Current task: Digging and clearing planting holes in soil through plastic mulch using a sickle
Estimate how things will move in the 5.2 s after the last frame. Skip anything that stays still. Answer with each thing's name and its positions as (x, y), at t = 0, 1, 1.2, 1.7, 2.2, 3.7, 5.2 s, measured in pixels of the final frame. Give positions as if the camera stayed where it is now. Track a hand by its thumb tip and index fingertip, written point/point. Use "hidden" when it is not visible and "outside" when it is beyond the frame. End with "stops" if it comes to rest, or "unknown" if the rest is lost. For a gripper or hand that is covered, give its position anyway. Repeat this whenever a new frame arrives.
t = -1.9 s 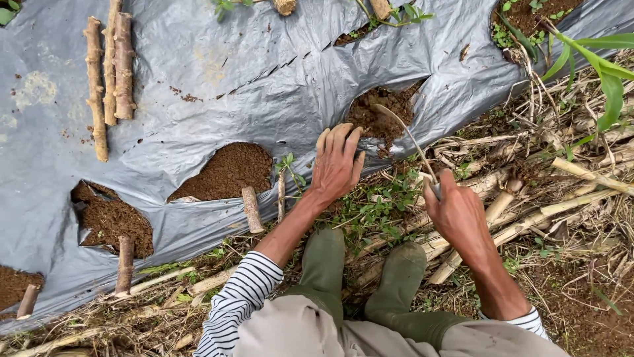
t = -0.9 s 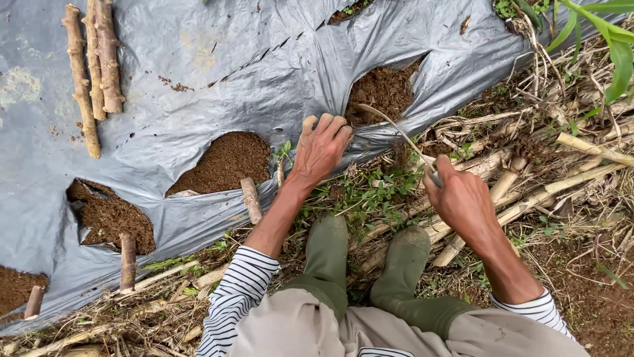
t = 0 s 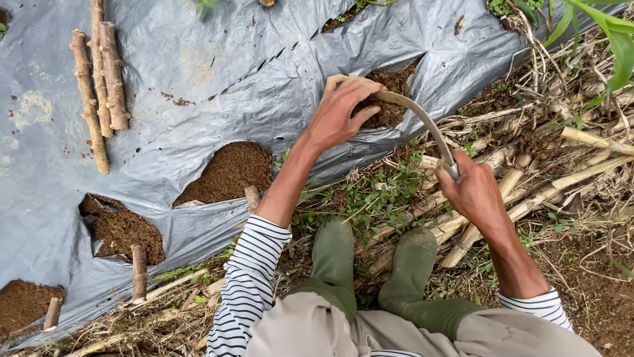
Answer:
curved sickle with wooden handle: (444, 151) (467, 129) (460, 126) (457, 116) (443, 95) (380, 104) (433, 151)
left hand: (381, 107)/(384, 88) (388, 101)/(386, 91) (395, 103)/(387, 88) (394, 107)/(392, 96) (390, 106)/(391, 90) (323, 60)/(320, 49) (368, 139)/(373, 136)
right hand: (439, 176)/(446, 178) (451, 145)/(453, 158) (445, 141)/(445, 154) (442, 134)/(443, 144) (427, 118)/(434, 134) (369, 133)/(377, 119) (424, 166)/(428, 185)

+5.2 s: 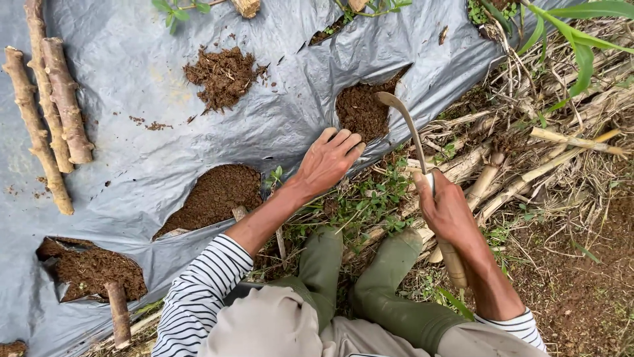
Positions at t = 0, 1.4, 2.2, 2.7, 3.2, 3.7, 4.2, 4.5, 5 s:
curved sickle with wooden handle: (422, 164) (408, 182) (386, 176) (415, 174) (400, 164) (393, 166) (410, 177) (429, 168) (416, 154)
left hand: (355, 151)/(361, 148) (334, 151)/(332, 141) (335, 146)/(331, 141) (332, 142)/(334, 134) (330, 137)/(335, 127) (329, 136)/(328, 130) (327, 138)/(326, 131) (329, 136)/(325, 132) (328, 134)/(327, 124)
right hand: (416, 179)/(418, 196) (411, 205)/(420, 209) (390, 196)/(397, 197) (412, 197)/(417, 200) (398, 185)/(402, 192) (391, 186)/(395, 192) (409, 195)/(415, 201) (425, 190)/(432, 200) (411, 172)/(411, 191)

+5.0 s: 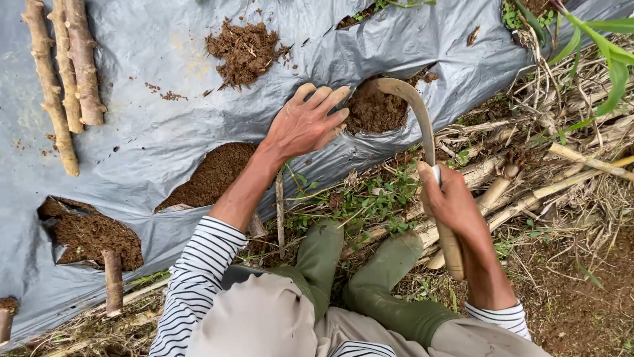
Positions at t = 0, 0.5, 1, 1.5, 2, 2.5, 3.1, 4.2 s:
curved sickle with wooden handle: (430, 154) (413, 156) (440, 154) (436, 158) (434, 150) (430, 149) (415, 147) (412, 163)
right hand: (422, 171)/(420, 191) (405, 171)/(408, 189) (425, 169)/(423, 190) (426, 178)/(426, 197) (424, 167)/(428, 187) (419, 162)/(416, 183) (407, 162)/(407, 182) (417, 183)/(427, 194)

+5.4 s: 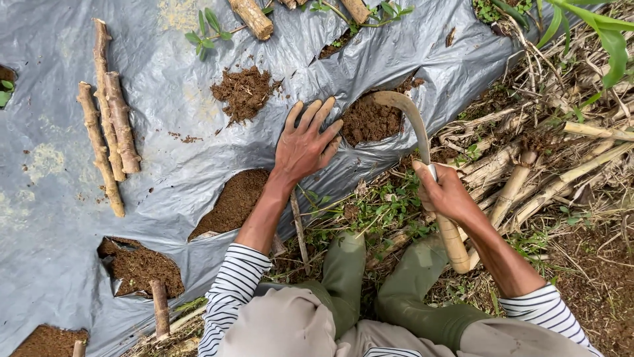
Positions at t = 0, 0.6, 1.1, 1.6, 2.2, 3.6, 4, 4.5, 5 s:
curved sickle with wooden handle: (426, 156) (425, 152) (416, 176) (437, 178) (481, 162) (423, 126) (421, 124) (417, 125) (431, 111)
left hand: (342, 136)/(344, 120) (340, 138)/(342, 121) (340, 139)/(342, 124) (339, 139)/(342, 123) (347, 135)/(345, 126) (389, 120)/(386, 110) (388, 123)/(382, 116) (388, 128)/(385, 119) (378, 94)/(368, 90)
right hand: (421, 171)/(419, 188) (427, 172)/(434, 185) (421, 195)/(436, 207) (445, 200)/(460, 210) (466, 184)/(472, 204) (414, 148)/(417, 145) (412, 147)/(416, 146) (409, 148)/(414, 145) (414, 140)/(417, 138)

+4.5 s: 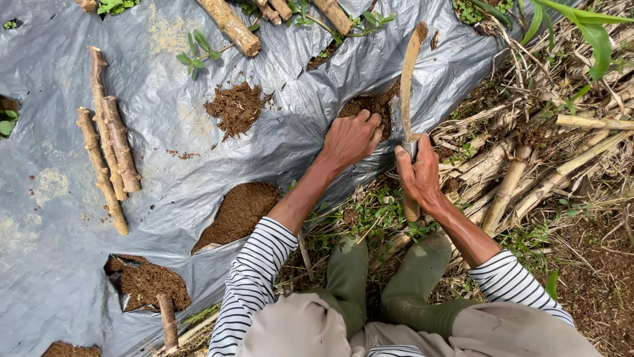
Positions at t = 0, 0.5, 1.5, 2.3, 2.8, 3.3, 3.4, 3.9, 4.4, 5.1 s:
curved sickle with wooden handle: (407, 127) (418, 113) (385, 129) (435, 165) (434, 164) (423, 154) (434, 158) (398, 157) (386, 172) (415, 171)
left hand: (379, 131)/(376, 123) (363, 101)/(354, 97) (285, 89)/(278, 66) (353, 149)/(345, 140) (355, 149)/(343, 143) (350, 140)/(343, 138) (345, 138)/(340, 137) (325, 129)/(329, 122) stops
right hand: (401, 150)/(406, 146) (403, 143)/(406, 140) (380, 154)/(387, 157) (429, 189)/(442, 200) (430, 190)/(443, 196) (422, 175)/(431, 181) (430, 186)/(445, 184) (400, 175)/(413, 183) (396, 189)/(409, 191) (425, 190)/(444, 199)

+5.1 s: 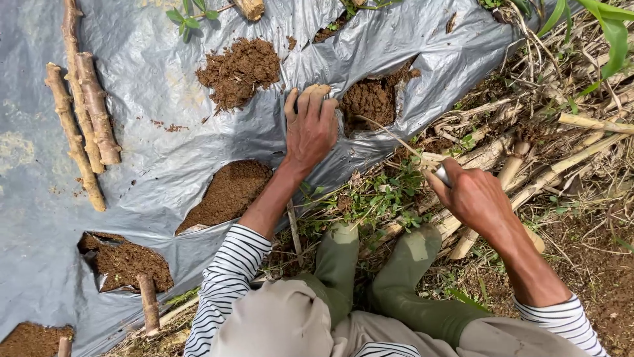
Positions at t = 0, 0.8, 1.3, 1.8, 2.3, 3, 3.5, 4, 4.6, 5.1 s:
curved sickle with wooden handle: (421, 158) (447, 168) (422, 151) (434, 146) (447, 151) (449, 155) (450, 155) (463, 150) (460, 149) (459, 144)
left hand: (329, 109)/(334, 105) (332, 107)/(334, 106) (353, 116)/(348, 110) (356, 112)/(353, 112) (359, 117)/(358, 114) (368, 101)/(359, 102) (363, 98)/(360, 99) (370, 117)/(388, 107) (380, 129)/(384, 130) (387, 114)/(390, 94)
right hand: (431, 178)/(448, 188) (444, 195)/(458, 200) (422, 174)/(432, 182) (425, 162)/(428, 178) (440, 173)/(443, 189) (438, 175)/(445, 192) (439, 176)/(446, 189) (448, 169)/(455, 183) (448, 171)/(455, 184) (442, 167)/(449, 180)

